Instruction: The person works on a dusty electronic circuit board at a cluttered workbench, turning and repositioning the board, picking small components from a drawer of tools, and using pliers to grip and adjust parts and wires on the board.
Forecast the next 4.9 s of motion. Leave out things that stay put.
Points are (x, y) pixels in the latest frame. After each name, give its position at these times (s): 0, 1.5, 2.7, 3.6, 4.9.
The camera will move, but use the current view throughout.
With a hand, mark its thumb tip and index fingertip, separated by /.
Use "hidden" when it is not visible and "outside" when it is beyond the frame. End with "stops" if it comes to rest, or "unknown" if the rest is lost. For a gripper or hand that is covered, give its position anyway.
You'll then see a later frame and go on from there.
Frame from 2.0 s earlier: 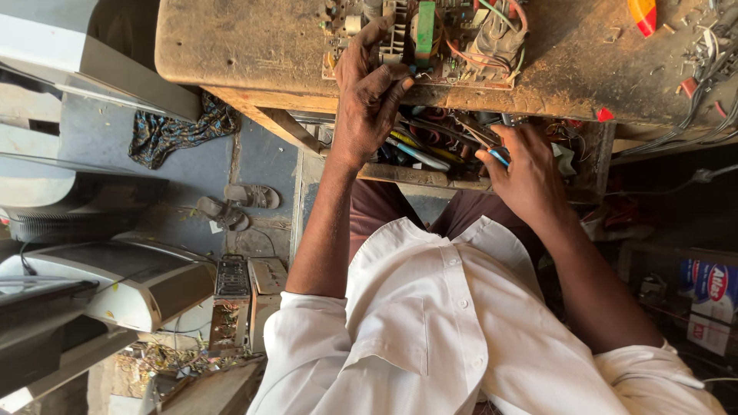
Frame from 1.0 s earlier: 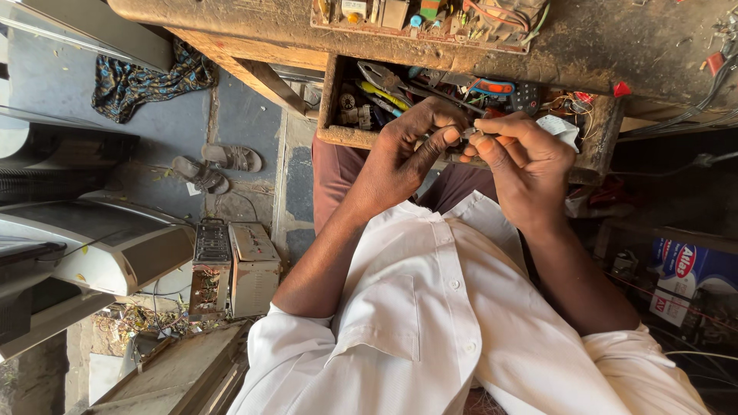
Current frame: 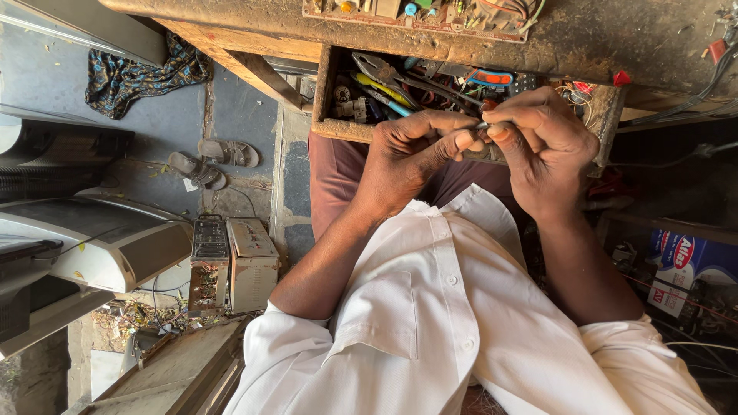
small component with metal legs: (481, 127) (496, 137) (494, 134) (498, 126) (577, 86)
left hand: (464, 141)/(475, 128) (475, 144)/(492, 138) (476, 141)/(495, 141) (483, 136)/(487, 128) (431, 84)/(409, 23)
right hand: (487, 124)/(492, 115) (509, 121)/(498, 110) (505, 121)/(505, 119) (519, 113)/(502, 106) (577, 59)/(580, 54)

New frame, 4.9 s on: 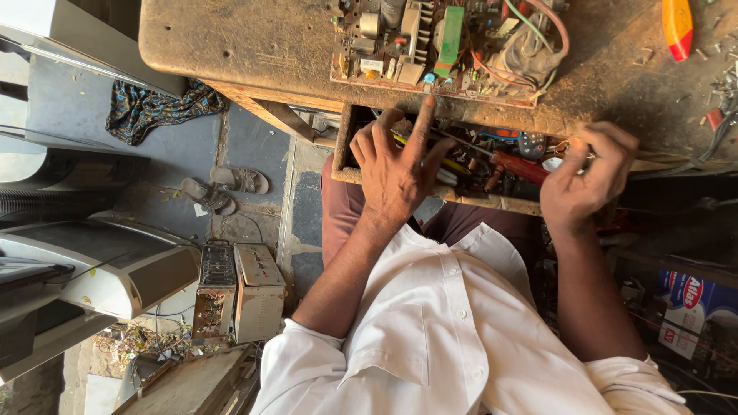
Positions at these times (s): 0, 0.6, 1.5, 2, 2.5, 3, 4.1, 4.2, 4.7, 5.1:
small component with metal legs: (586, 156) (590, 149) (596, 163) (548, 184) (491, 188) (392, 159) (401, 162) (404, 163) (431, 171) (429, 170)
rusty metal pliers: (415, 134) (415, 134) (415, 134) (415, 134) (415, 134) (415, 134) (484, 173) (490, 201) (476, 216) (474, 218)
left hand: (447, 146)/(430, 97) (454, 142)/(435, 91) (456, 143)/(440, 98) (489, 187)/(474, 143) (476, 195)/(478, 186) (387, 169)/(384, 151) (396, 174)/(399, 152) (398, 174)/(405, 152) (426, 178)/(436, 160) (426, 175)/(436, 160)
right hand: (584, 132)/(587, 128) (582, 126)/(594, 120) (594, 173)/(614, 153) (547, 191)/(561, 177) (505, 198)/(515, 189) (479, 170)/(481, 155) (506, 209)/(498, 196) (517, 231)/(501, 232) (503, 246)/(479, 222) (502, 245)/(481, 225)

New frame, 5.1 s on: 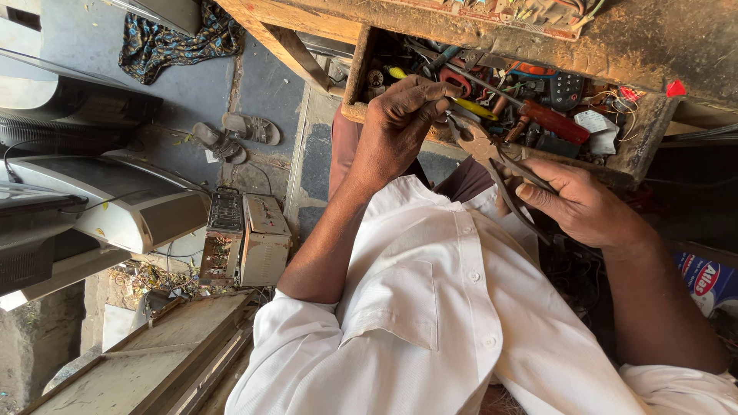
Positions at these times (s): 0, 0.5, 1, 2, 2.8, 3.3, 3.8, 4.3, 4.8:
small component with metal legs: (449, 100) (447, 100) (446, 98) (451, 95) (457, 109) (456, 109) (456, 109) (453, 116) (454, 130)
rusty metal pliers: (492, 158) (484, 166) (478, 163) (502, 154) (496, 156) (495, 156) (496, 157) (494, 162) (497, 170)
left hand: (445, 105)/(458, 89) (444, 106)/(450, 91) (446, 102)/(448, 87) (444, 108)/(451, 88) (450, 116)/(463, 98) (451, 116)/(463, 100) (450, 115)/(460, 102) (447, 120)/(453, 108) (447, 131)/(456, 120)
right hand: (519, 191)/(498, 169) (503, 195)/(487, 191) (484, 192)/(478, 179) (520, 189)/(499, 180) (516, 190)/(495, 175) (515, 187)/(496, 185) (515, 189)/(497, 191) (516, 195)/(498, 183) (517, 197)/(496, 181)

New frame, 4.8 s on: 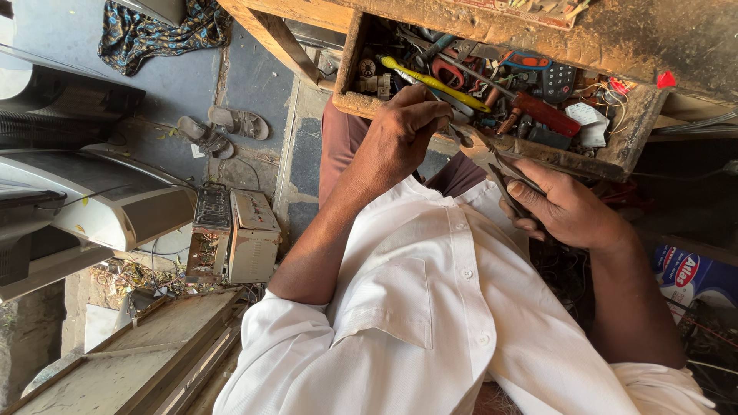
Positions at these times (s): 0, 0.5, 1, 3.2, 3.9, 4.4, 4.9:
small component with metal legs: (449, 119) (454, 112) (447, 98) hidden hidden hidden hidden
rusty metal pliers: (490, 161) (507, 145) (506, 130) (477, 93) stops
left hand: (442, 120)/(450, 109) (441, 119)/(453, 103) (445, 106)/(447, 95) (534, 108)/(532, 99) (538, 113)/(537, 90) (511, 155)/(502, 98) (464, 178)/(466, 119)
right hand: (511, 187)/(490, 172) (540, 180)/(524, 147) (530, 167)/(524, 134) unknown

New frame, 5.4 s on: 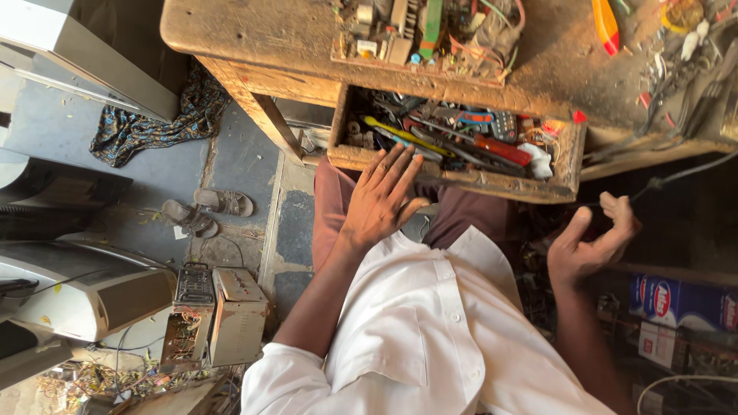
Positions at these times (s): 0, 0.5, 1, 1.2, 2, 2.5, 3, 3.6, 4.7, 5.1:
large dusty circuit board: (429, 25) (429, 25) outside outside outside outside outside outside outside outside
small wired socket board: hidden hidden outside outside outside (348, 15) (341, 19) (347, 37) (392, 33) (394, 39)
left hand: (427, 202)/(416, 153) (347, 18)/outside outside outside outside (359, 41)/(335, 4) (349, 36)/outside (353, 56)/(322, 17) (400, 61)/(375, 11) (423, 61)/(373, 5)
right hand: (587, 208)/(625, 195) (513, 111)/(559, 81) (463, 43)/outside (473, 33)/outside outside outside (461, 47)/outside (473, 46)/outside (447, 35)/(448, 8) (415, 15)/(420, 0)

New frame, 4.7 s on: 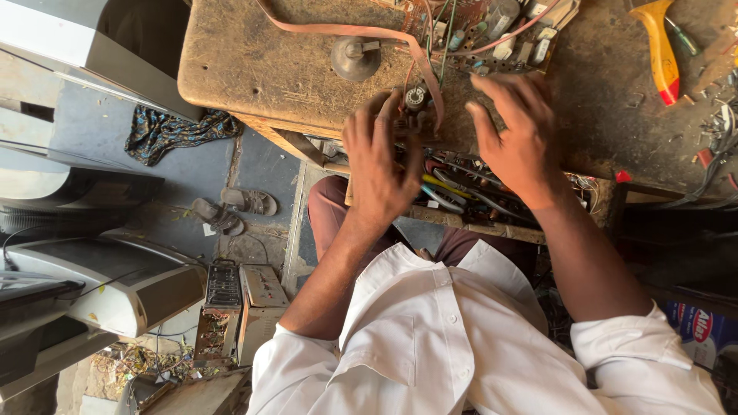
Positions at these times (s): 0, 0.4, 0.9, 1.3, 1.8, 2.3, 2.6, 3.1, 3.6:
small wired socket board: (413, 113) (415, 109) (414, 106) (412, 105) (413, 110) (412, 111) (409, 111) (412, 112) (434, 108)
left hand: (421, 139)/(395, 93) (447, 130)/(393, 79) (445, 130)/(402, 78) (440, 131)/(406, 80) (436, 134)/(401, 83) (434, 133)/(405, 85) (432, 137)/(403, 85) (437, 135)/(402, 68) (432, 65)/(428, 48)
right hand: (474, 106)/(477, 83) (440, 83)/(446, 67) (438, 82)/(451, 82) (516, 3)/(511, 31) (435, 91)/(441, 75) (460, 56)/(460, 57) (464, 43)/(465, 22) (444, 88)/(434, 65) (461, 99)/(442, 59)

